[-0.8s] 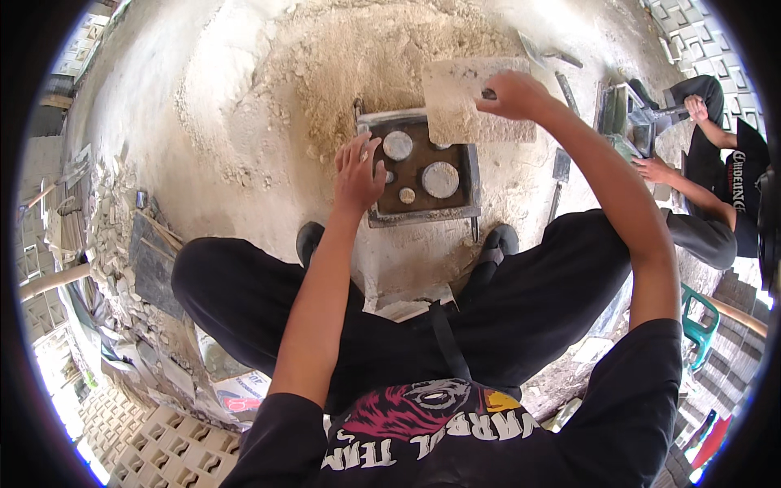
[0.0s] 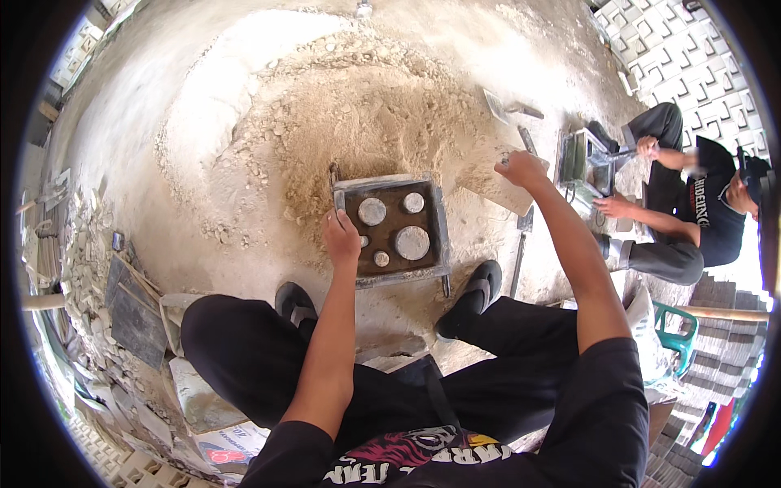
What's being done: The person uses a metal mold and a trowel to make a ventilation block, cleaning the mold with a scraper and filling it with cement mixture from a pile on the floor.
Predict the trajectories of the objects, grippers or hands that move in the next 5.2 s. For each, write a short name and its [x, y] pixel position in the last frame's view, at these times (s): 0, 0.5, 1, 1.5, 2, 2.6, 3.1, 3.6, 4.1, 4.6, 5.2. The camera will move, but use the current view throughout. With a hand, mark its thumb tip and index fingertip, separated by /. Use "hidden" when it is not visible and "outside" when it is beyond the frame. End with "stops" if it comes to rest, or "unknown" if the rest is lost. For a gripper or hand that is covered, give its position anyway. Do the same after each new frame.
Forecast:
large rectangular metal trowel with dark handle: [500, 181] [462, 151] [482, 146] [415, 236] [415, 216] [471, 192] [484, 169] [453, 169] [452, 159] [481, 184] [488, 182]
left hand: [341, 211]/[339, 211] [338, 215]/[340, 221] [339, 211]/[333, 208] [345, 209]/[344, 197] [352, 196]/[363, 187] [379, 214]/[372, 194] [390, 212]/[393, 193] [349, 186]/[339, 171] [353, 188]/[342, 175] [362, 185]/[350, 170] [393, 192]/[390, 176]
right hand: [497, 166]/[513, 167] [449, 156]/[459, 158] [494, 154]/[504, 165] [422, 216]/[436, 245] [409, 186]/[403, 194] [485, 165]/[491, 188] [494, 159]/[500, 175] [462, 162]/[468, 169] [459, 147]/[470, 157] [494, 191]/[507, 180] [496, 188]/[508, 188]

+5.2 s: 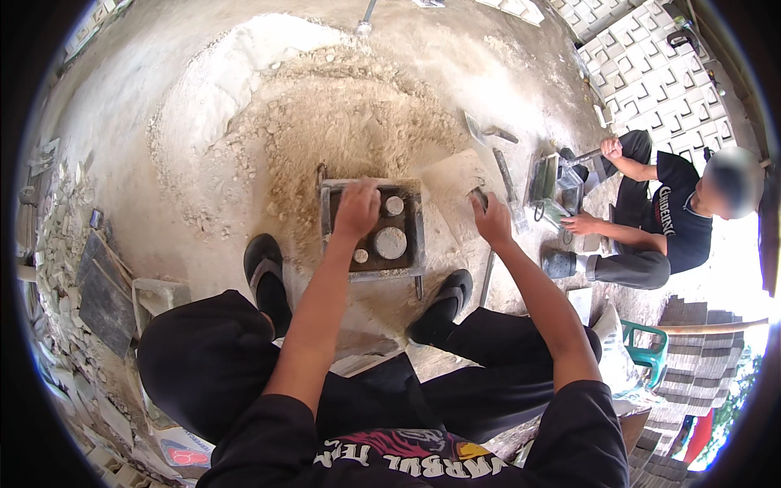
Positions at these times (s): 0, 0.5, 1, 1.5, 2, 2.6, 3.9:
large rectangular metal trowel with dark handle: [464, 193] [431, 179] [434, 186] stops
left hand: [375, 195]/[373, 181] [364, 198]/[355, 177] [340, 197]/[332, 175] [368, 252]/[358, 224] [342, 230]/[325, 204] [352, 238]/[338, 208] [356, 217]/[348, 189]
right hand: [471, 197]/[482, 199] [442, 177]/[445, 173] [411, 200]/[420, 185] [402, 227]/[425, 219] [368, 252]/[387, 225] [383, 241]/[394, 220] [380, 239]/[389, 212]

